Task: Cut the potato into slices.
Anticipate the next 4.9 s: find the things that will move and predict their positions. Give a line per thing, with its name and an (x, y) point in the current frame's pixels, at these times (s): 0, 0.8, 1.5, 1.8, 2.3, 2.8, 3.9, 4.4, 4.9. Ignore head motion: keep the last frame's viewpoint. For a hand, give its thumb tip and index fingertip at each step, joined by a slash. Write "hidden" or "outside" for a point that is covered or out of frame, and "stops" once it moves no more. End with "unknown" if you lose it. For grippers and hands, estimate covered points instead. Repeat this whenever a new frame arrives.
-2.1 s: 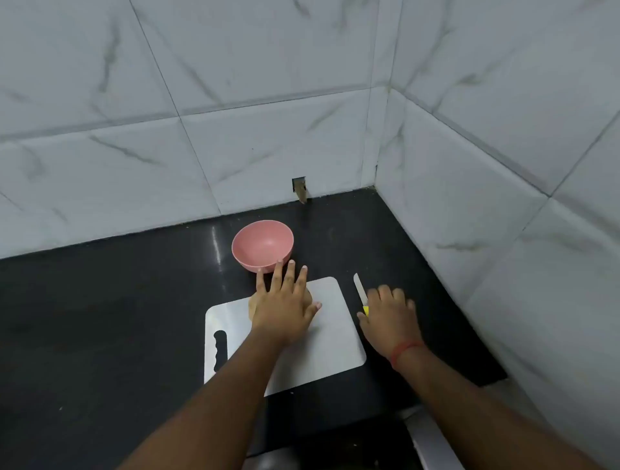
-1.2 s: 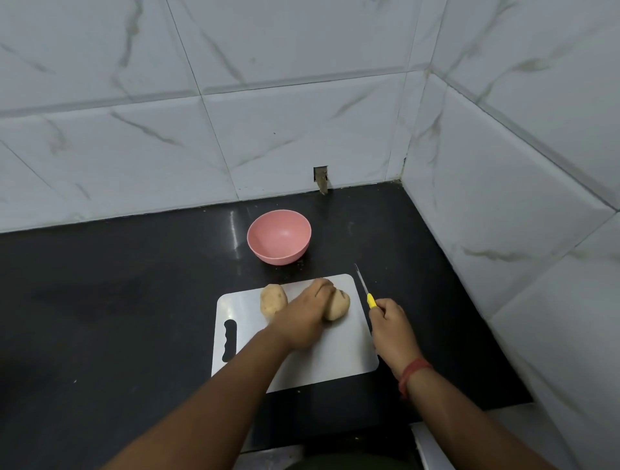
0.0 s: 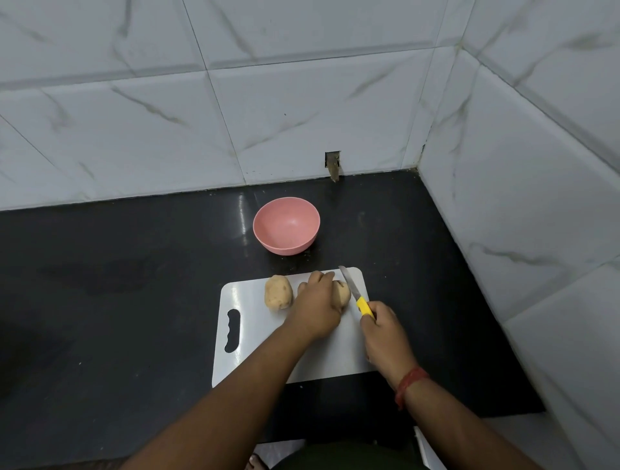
yellow-handled knife: (360, 301) (357, 311) (357, 311) (349, 307) (349, 306) (346, 303) (361, 315) (353, 313) (347, 310)
potato: (336, 295) (328, 296) (328, 295) (329, 296) (328, 296) (329, 297) (327, 295) (321, 296) (319, 294)
left hand: (337, 303)/(333, 270) (338, 304)/(323, 277) (331, 298)/(326, 284) (331, 302)/(330, 294) (331, 302)/(329, 289) (331, 303)/(330, 287) (328, 302)/(326, 287) (320, 302)/(323, 279) (322, 296)/(324, 275)
right hand: (365, 317)/(358, 317) (362, 328)/(356, 326) (361, 328)/(357, 323) (359, 338)/(356, 315) (358, 319)/(352, 306) (356, 323)/(351, 317) (362, 327)/(362, 336) (352, 330)/(344, 333) (347, 326)/(339, 329)

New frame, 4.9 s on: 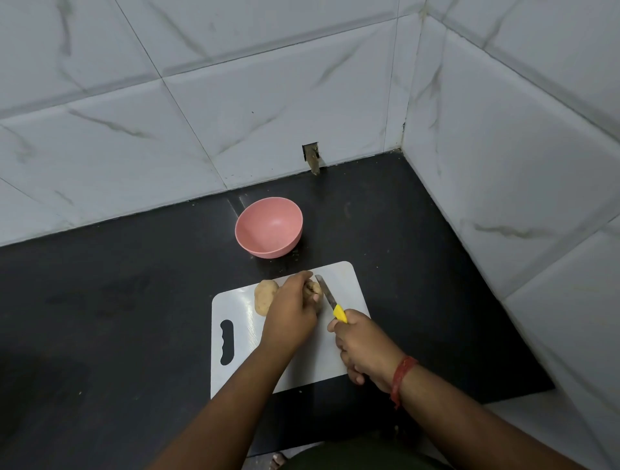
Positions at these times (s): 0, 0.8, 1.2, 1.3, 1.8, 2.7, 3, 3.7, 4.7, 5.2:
yellow-handled knife: (337, 308) (335, 304) (335, 305) (336, 307) (333, 314) (330, 306) (329, 299) (260, 355) (261, 348) (266, 354)
potato: (310, 294) (312, 292) (314, 293) (314, 293) (315, 297) (311, 295) (298, 289) stops
small potato end piece: hidden (314, 287) (315, 288) (315, 288) (317, 289) (304, 279) (277, 285) (242, 338) (246, 334) (247, 333)
left hand: (312, 296)/(312, 275) (311, 298)/(307, 270) (312, 299)/(310, 274) (312, 300)/(310, 275) (311, 299)/(315, 285) (304, 288)/(302, 271) (281, 295)/(278, 281) (243, 342)/(239, 329) (243, 338)/(240, 335) (243, 336)/(241, 335)
right hand: (338, 325)/(331, 329) (333, 322)/(327, 326) (333, 324)/(324, 326) (334, 326)/(327, 328) (331, 333)/(325, 334) (329, 324)/(322, 328) (322, 314)/(321, 324) (268, 368)/(271, 373) (279, 364)/(276, 363) (287, 375)/(283, 368)

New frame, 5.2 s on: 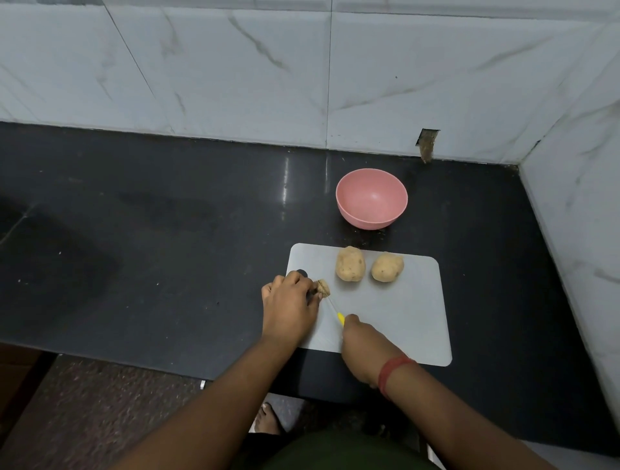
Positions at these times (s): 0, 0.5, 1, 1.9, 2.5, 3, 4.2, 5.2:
yellow-handled knife: (339, 315) (361, 325) (357, 319) (322, 301) (365, 298) (371, 313) (367, 335) (361, 331)
small potato end piece: (321, 289) (321, 289) (305, 293) (230, 271) stops
left hand: (318, 290)/(314, 289) (320, 294)/(312, 290) (312, 296)/(306, 293) (218, 282)/(223, 262) (324, 286)/(321, 273) (332, 292)/(325, 286) (329, 285)/(329, 290) (328, 289)/(325, 291)
right hand: (356, 341)/(351, 333) (373, 347)/(371, 350) (361, 335)/(364, 343) (323, 316)/(327, 326) (362, 310)/(364, 321) (374, 327)/(374, 333) (373, 353)/(372, 351) (367, 351)/(363, 348)

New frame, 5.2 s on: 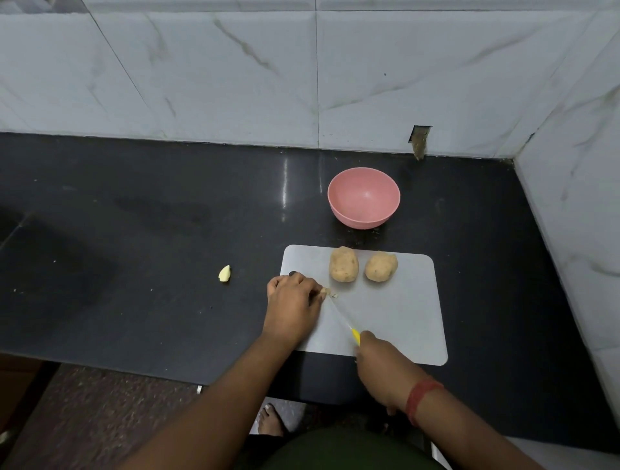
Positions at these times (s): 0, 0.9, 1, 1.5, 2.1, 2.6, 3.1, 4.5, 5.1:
yellow-handled knife: (355, 331) (341, 320) (350, 329) (342, 323) (354, 334) (382, 299) (428, 264) (419, 317) (405, 306)
potato: (381, 266) (381, 266) (381, 266) (381, 266) (381, 266) (381, 266) (381, 266) (386, 285) (386, 288)
left hand: (322, 290)/(319, 292) (319, 291)/(319, 292) (319, 291)/(319, 292) (316, 294)/(317, 293) (317, 293)/(316, 292) (336, 302)/(336, 293) (336, 291)/(332, 284) (386, 295)/(391, 281) (382, 295)/(389, 287)
right hand: (361, 352)/(357, 349) (353, 348)/(350, 342) (357, 350)/(354, 346) (353, 344)/(349, 340) (365, 356)/(362, 352) (386, 318)/(381, 325) (432, 285)/(424, 292) (423, 338)/(414, 340) (419, 336)/(407, 329)

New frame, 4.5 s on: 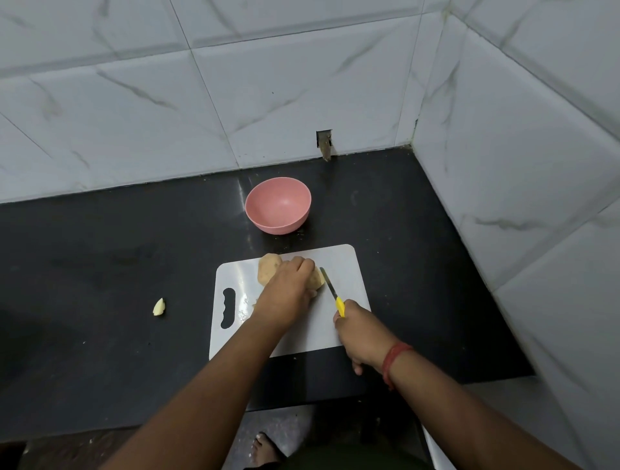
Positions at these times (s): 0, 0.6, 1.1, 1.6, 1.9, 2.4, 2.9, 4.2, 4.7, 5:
yellow-handled knife: (338, 300) (326, 293) (340, 322) (338, 302) (324, 295) (322, 290) (318, 290) (322, 300) (318, 296) (316, 298)
left hand: (312, 289)/(312, 275) (308, 290)/(312, 280) (311, 289)/(312, 278) (307, 281)/(308, 264) (304, 285)/(308, 274) (301, 290)/(311, 284) (301, 290)/(308, 288) (303, 289)/(305, 279) (302, 292)/(305, 289) (300, 295)/(305, 292)
right hand: (344, 318)/(339, 323) (343, 317)/(333, 314) (361, 317)/(352, 341) (341, 322)/(339, 327) (330, 315)/(328, 318) (329, 302)/(323, 303) (319, 309)/(316, 307) (329, 325)/(327, 324) (325, 315)/(322, 310) (297, 353)/(318, 342)

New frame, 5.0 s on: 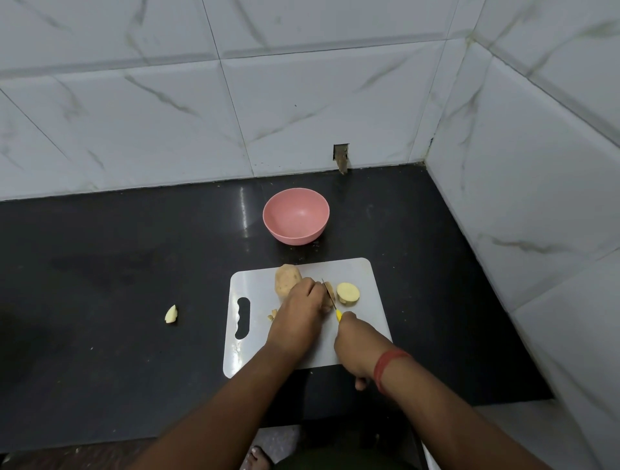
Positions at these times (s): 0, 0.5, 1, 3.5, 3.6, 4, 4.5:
yellow-handled knife: (338, 312) (335, 308) (357, 339) hidden (338, 329) (349, 330) (337, 321)
left hand: (317, 308)/(323, 305) (316, 307)/(323, 304) (318, 303)/(324, 290) (306, 307)/(319, 304) (309, 304)/(320, 303) (308, 304)/(318, 301) (306, 307)/(315, 296)
right hand: (318, 368)/(341, 358) (335, 328)/(333, 325) (370, 342)/(372, 365) unknown

